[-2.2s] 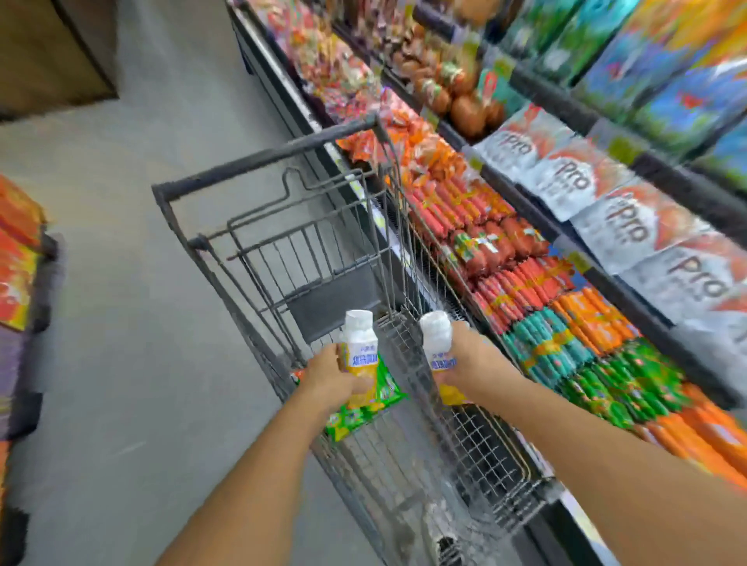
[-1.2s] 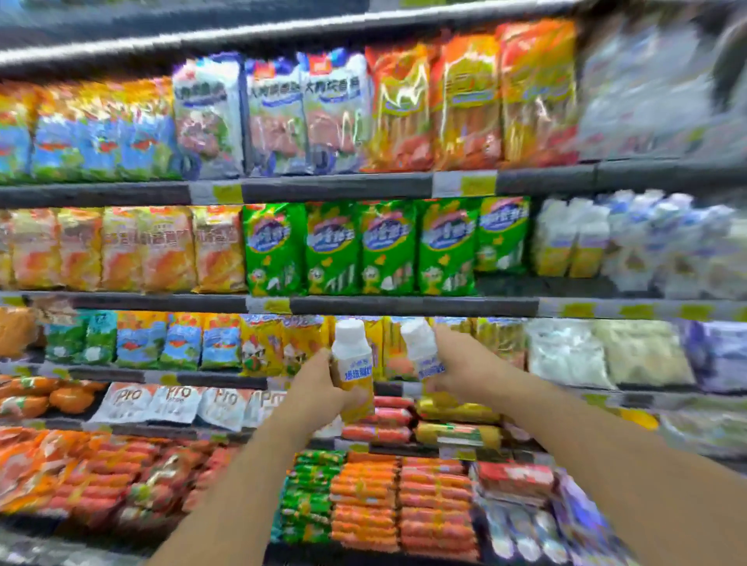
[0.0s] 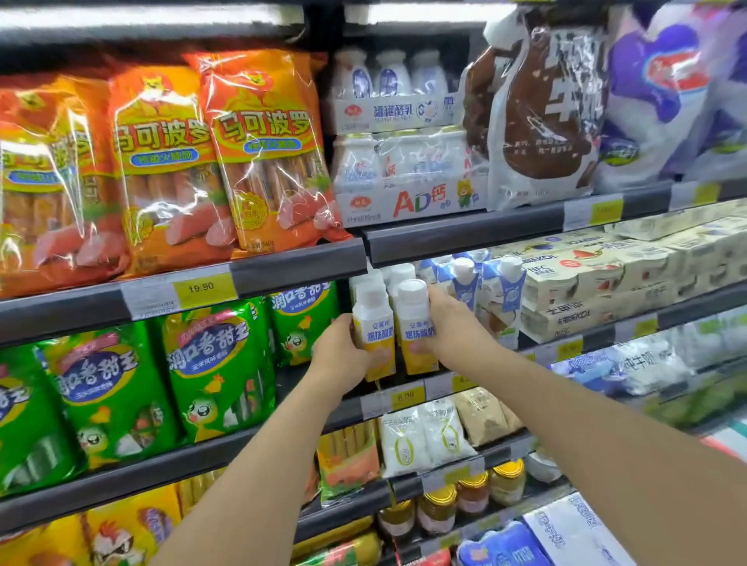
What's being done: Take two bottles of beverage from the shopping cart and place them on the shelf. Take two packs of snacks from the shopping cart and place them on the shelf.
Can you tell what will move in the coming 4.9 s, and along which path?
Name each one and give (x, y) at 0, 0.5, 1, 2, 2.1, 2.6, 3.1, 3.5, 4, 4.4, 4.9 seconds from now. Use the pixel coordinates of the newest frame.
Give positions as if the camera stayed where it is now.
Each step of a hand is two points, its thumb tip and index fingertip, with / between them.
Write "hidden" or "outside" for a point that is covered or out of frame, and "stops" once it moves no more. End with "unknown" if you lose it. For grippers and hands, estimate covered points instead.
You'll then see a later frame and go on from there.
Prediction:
left hand: (392, 353)/(373, 328) (393, 357)/(364, 323) (398, 352)/(370, 324) (384, 352)/(365, 333) (385, 351)/(365, 333) (383, 373)/(351, 361) (365, 440)/(326, 418) outside unknown
right hand: (409, 349)/(417, 309) (401, 342)/(423, 304) (408, 330)/(433, 301) (414, 328)/(436, 309) (413, 330)/(436, 310) (436, 362)/(459, 347) (430, 425)/(447, 400) outside unknown

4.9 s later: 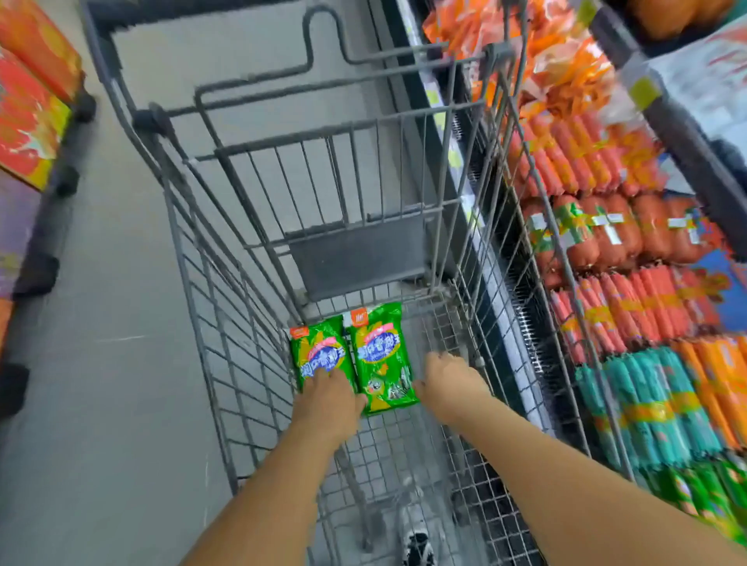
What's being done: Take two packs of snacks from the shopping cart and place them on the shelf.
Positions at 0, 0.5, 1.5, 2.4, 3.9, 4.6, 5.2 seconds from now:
green sausage snack pack: (322, 356) (328, 359) (364, 369) (337, 521) hidden hidden hidden
green sausage snack pack: (381, 356) (382, 357) (407, 365) outside hidden hidden hidden
left hand: (364, 392)/(335, 381) (348, 375)/(304, 356) (380, 373)/(343, 369) (364, 532)/(298, 440) unknown
right hand: (415, 381)/(432, 370) (390, 365)/(410, 355) (398, 375)/(421, 363) outside unknown

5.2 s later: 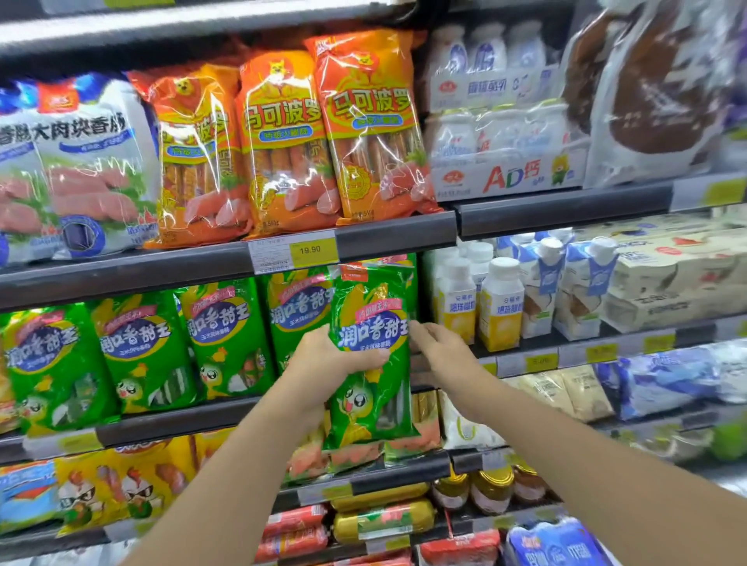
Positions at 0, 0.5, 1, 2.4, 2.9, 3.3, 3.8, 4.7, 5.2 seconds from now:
green sausage snack pack: (371, 354) (389, 316) (383, 310) stops
left hand: (393, 360)/(377, 341) (381, 311)/(353, 296) (371, 336)/(368, 315) (468, 347)/(438, 320) (483, 338)/(448, 317) (476, 336)/(445, 322) (475, 335)/(446, 323) (480, 340)/(447, 325) (480, 339)/(447, 325)
right hand: (404, 326)/(396, 337) (402, 330)/(415, 306) (398, 327)/(419, 321) (508, 342)/(540, 358) (506, 339)/(527, 347) (506, 338)/(525, 345) (511, 337)/(521, 335) (504, 336)/(520, 345) (503, 333)/(521, 344)

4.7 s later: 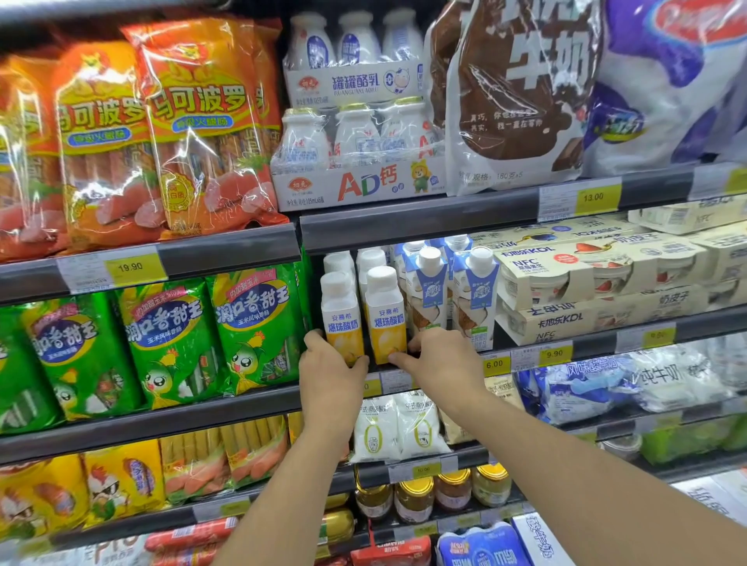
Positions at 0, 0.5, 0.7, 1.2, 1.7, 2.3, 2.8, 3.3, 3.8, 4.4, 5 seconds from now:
left hand: (364, 354)/(330, 339) (365, 353)/(331, 339) (362, 354)/(321, 331) (435, 360)/(407, 330) (453, 339)/(404, 315) (450, 332)/(421, 340) (448, 329)/(419, 337) (447, 327)/(417, 336) (451, 328)/(420, 338) (459, 347)/(425, 346) (250, 362)/(217, 365)
right hand: (386, 351)/(408, 359) (386, 348)/(409, 358) (399, 359)/(416, 352) (477, 352)/(502, 334) (466, 344)/(483, 347) (464, 339)/(481, 345) (463, 336)/(481, 344) (461, 335)/(483, 347) (462, 334)/(484, 345) (463, 338)/(481, 345) (309, 367)/(326, 355)

